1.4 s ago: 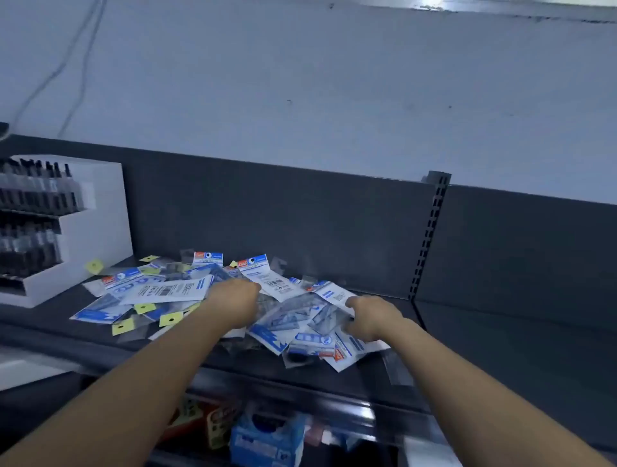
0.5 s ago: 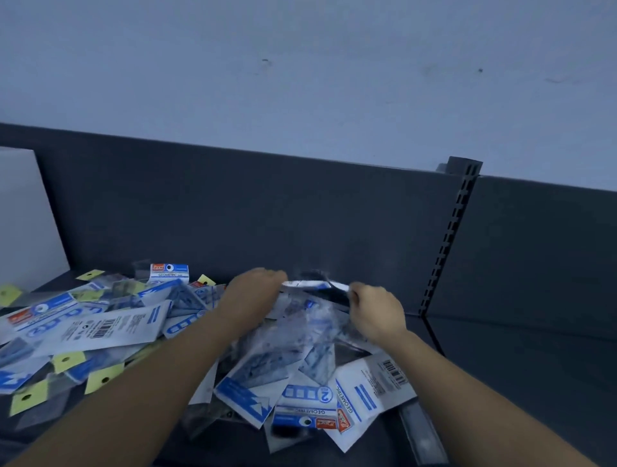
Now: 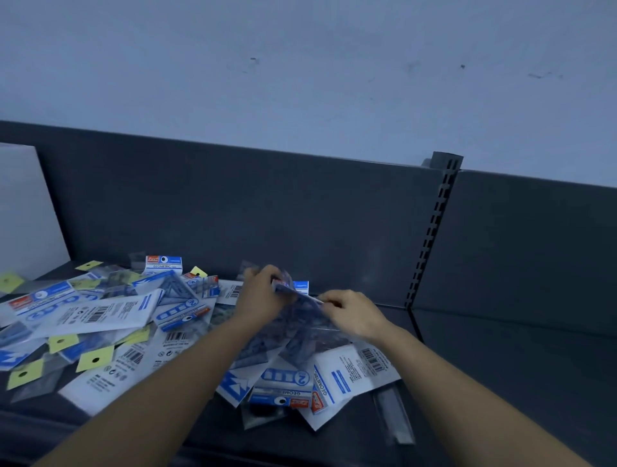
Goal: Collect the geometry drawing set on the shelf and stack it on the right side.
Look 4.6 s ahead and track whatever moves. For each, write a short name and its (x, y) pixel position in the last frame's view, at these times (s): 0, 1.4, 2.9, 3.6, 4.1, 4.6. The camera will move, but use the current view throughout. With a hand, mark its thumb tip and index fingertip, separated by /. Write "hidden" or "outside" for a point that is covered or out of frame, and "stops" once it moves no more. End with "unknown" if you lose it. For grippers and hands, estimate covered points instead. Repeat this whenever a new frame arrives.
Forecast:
bunch of blue-and-white geometry set packets: (308, 300) (377, 347) (350, 327) (339, 328) (340, 327) (344, 343)
geometry set packet with white barcode back: (286, 291) (304, 331) (327, 305) (314, 306) hidden hidden
blue-and-white geometry set packet: (253, 364) (253, 364) (253, 364) (255, 342) (331, 328) (337, 339)
left hand: (292, 293)/(286, 282) (266, 301)/(278, 300) (264, 307)/(257, 301) (246, 289)/(248, 285) (315, 316)/(327, 310) (269, 322)/(272, 301)
right hand: (320, 304)/(317, 310) (355, 353)/(371, 336) (353, 313)/(354, 307) (337, 318)/(339, 318) (336, 309)/(340, 314) (359, 333)/(354, 328)

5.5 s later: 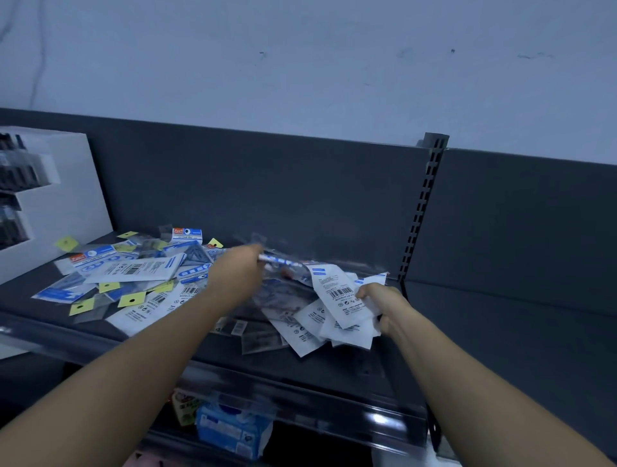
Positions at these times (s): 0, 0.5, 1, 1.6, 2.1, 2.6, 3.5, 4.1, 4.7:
bunch of blue-and-white geometry set packets: (344, 308) (347, 302) (352, 309) (384, 313) (388, 316) (389, 315) (396, 311) (385, 311) (380, 316)
blue-and-white geometry set packet: (281, 268) (323, 291) (320, 329) (375, 322) (381, 322) (384, 324) (390, 315) hidden hidden
blue-and-white geometry set packet: hidden hidden hidden (343, 279) (343, 279) (356, 280) (349, 241) (378, 313) (373, 317)
blue-and-white geometry set packet: hidden hidden hidden hidden hidden hidden (322, 286) (333, 287) (333, 292)
left hand: (257, 257)/(257, 262) (309, 286)/(310, 284) (317, 326)/(333, 302) (326, 304)/(332, 302) (330, 286)/(322, 277) (337, 282)/(337, 274) (324, 235)/(325, 243) (332, 279)/(326, 286) (336, 298)/(313, 288)
right hand: (358, 300)/(355, 294) (365, 298)/(361, 291) (348, 296)/(346, 299) (399, 310)/(398, 300) (399, 307)/(401, 302) (402, 307)/(402, 301) (414, 306)/(413, 296) (395, 309)/(398, 305) (393, 311)/(396, 306)

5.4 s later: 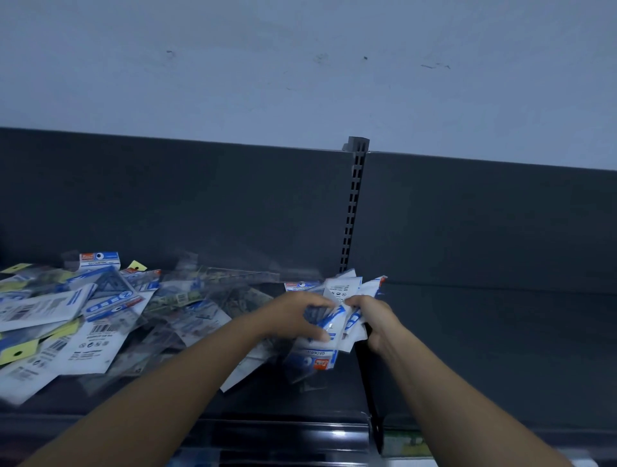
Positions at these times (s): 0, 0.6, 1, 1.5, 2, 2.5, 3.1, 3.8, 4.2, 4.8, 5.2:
bunch of blue-and-white geometry set packets: (333, 318) (357, 281) (317, 291) (286, 316) (281, 289) (255, 270) (218, 280) (192, 313) (188, 308) (192, 312) (200, 310)
blue-and-white geometry set packet: (316, 313) (339, 264) (295, 276) (273, 305) (256, 251) hidden hidden hidden hidden hidden hidden
geometry set packet with white barcode back: (241, 366) (241, 366) (237, 335) (201, 281) (234, 307) (227, 271) (189, 303) (161, 326) hidden hidden hidden
geometry set packet with white barcode back: (40, 308) (40, 308) (40, 308) (40, 308) (40, 308) (40, 308) (40, 308) (139, 263) (199, 273) (203, 284) (210, 283)
geometry set packet with white barcode back: (99, 337) (99, 337) (99, 337) (99, 337) (99, 337) (99, 337) (99, 337) (99, 337) (99, 337) (99, 337) (109, 313)
left hand: (327, 335)/(335, 306) (263, 355)/(257, 329) (232, 332)/(234, 326) (209, 230)/(205, 241) (239, 315)/(262, 298) (231, 292)/(250, 269) (155, 290)/(144, 273) (120, 266)/(117, 280) (185, 291)/(189, 296) (122, 358)/(131, 287) (139, 315)/(153, 273)
right hand: (345, 306)/(341, 302) (354, 285)/(372, 272) (318, 292)/(331, 277) (290, 309)/(300, 297) (284, 288)/(292, 280) (240, 252)/(246, 258) (233, 272)/(234, 265) (209, 295)/(210, 296) (214, 275)/(199, 287) (203, 298)/(207, 297) (208, 297)/(214, 294)

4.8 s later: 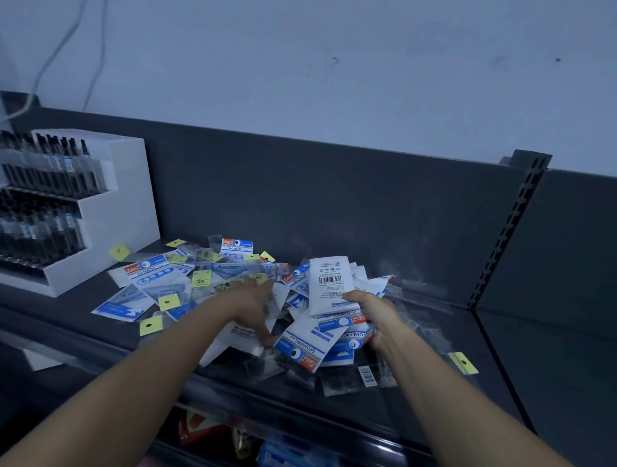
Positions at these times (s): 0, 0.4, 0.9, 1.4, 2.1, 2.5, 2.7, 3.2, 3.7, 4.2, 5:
bunch of blue-and-white geometry set packets: (330, 313) (337, 314) (372, 312) (402, 306) (480, 327) outside outside outside outside outside outside
geometry set packet with white barcode back: (331, 285) (337, 285) (370, 283) (397, 272) hidden hidden hidden hidden hidden hidden hidden
geometry set packet with white barcode back: (246, 335) (276, 304) (291, 289) (351, 292) hidden hidden hidden hidden hidden hidden hidden
left hand: (270, 344)/(272, 277) (295, 309)/(300, 269) (279, 263)/(296, 236) (350, 281)/(341, 264) (430, 299)/(431, 283) (544, 331)/(546, 313) outside outside outside outside outside
right hand: (342, 302)/(345, 301) (347, 302)/(347, 298) (377, 299)/(383, 297) (403, 294)/(403, 292) (497, 313)/(488, 306) outside outside outside outside outside outside

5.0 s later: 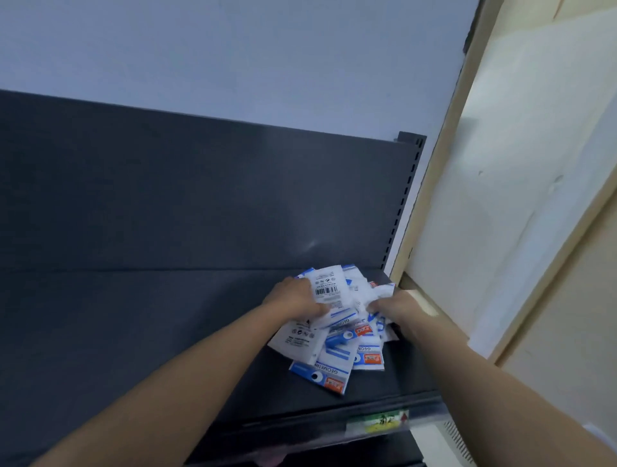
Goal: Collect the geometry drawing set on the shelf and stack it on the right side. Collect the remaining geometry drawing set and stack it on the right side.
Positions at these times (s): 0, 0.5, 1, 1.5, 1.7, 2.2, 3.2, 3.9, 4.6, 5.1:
bunch of blue-and-white geometry set packets: (335, 325) (376, 355) (376, 355) hidden hidden hidden hidden hidden hidden hidden
left hand: (329, 305)/(310, 291) (279, 294)/(262, 285) (47, 357)/(17, 349) outside unknown
right hand: (365, 309)/(372, 311) (346, 289)/(347, 265) (166, 334)/(165, 296) outside outside outside outside outside outside outside

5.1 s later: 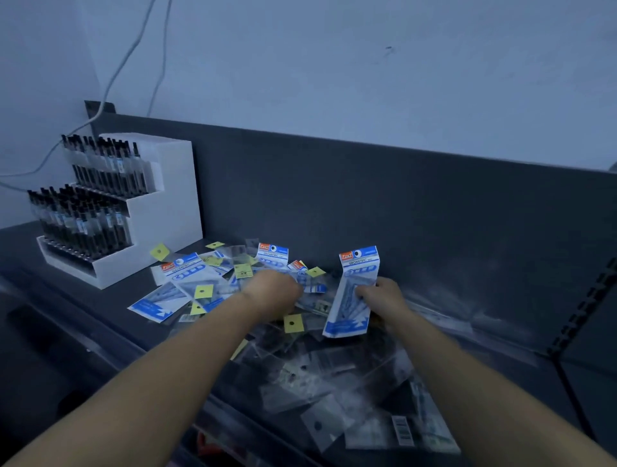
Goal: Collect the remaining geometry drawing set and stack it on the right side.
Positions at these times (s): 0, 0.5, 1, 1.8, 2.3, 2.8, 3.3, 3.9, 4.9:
second bunch of blue-and-white geometry set packets: (353, 293) (369, 293) (348, 292) (353, 289) (357, 291) (349, 292) (339, 296) (345, 292) (355, 291)
geometry set packet with white barcode back: (307, 285) (318, 283) (313, 263) (336, 283) (340, 283) (330, 279) (321, 275) (329, 271) (333, 266)
blue-and-white geometry set packet: hidden hidden (299, 281) (306, 284) (303, 273) (328, 297) (323, 298) (331, 294) (336, 289)
blue-and-white geometry set packet: (272, 257) (272, 257) (272, 257) (272, 257) (272, 257) (272, 257) (272, 257) (272, 257) (286, 274)
left hand: (287, 290)/(287, 292) (301, 243)/(300, 244) (302, 227)/(304, 236) (308, 290)/(301, 281) (301, 267)/(297, 268) (346, 271)/(344, 279) (275, 274)/(275, 275) (295, 289)/(279, 277) (287, 249)/(279, 255)
right hand: (359, 294)/(352, 291) (372, 294)/(366, 294) (340, 286)/(342, 283) (354, 296)/(351, 282) (364, 293)/(360, 285) (365, 257)/(344, 273) (349, 297)/(350, 291) (358, 291)/(357, 282) (368, 287)/(368, 281)

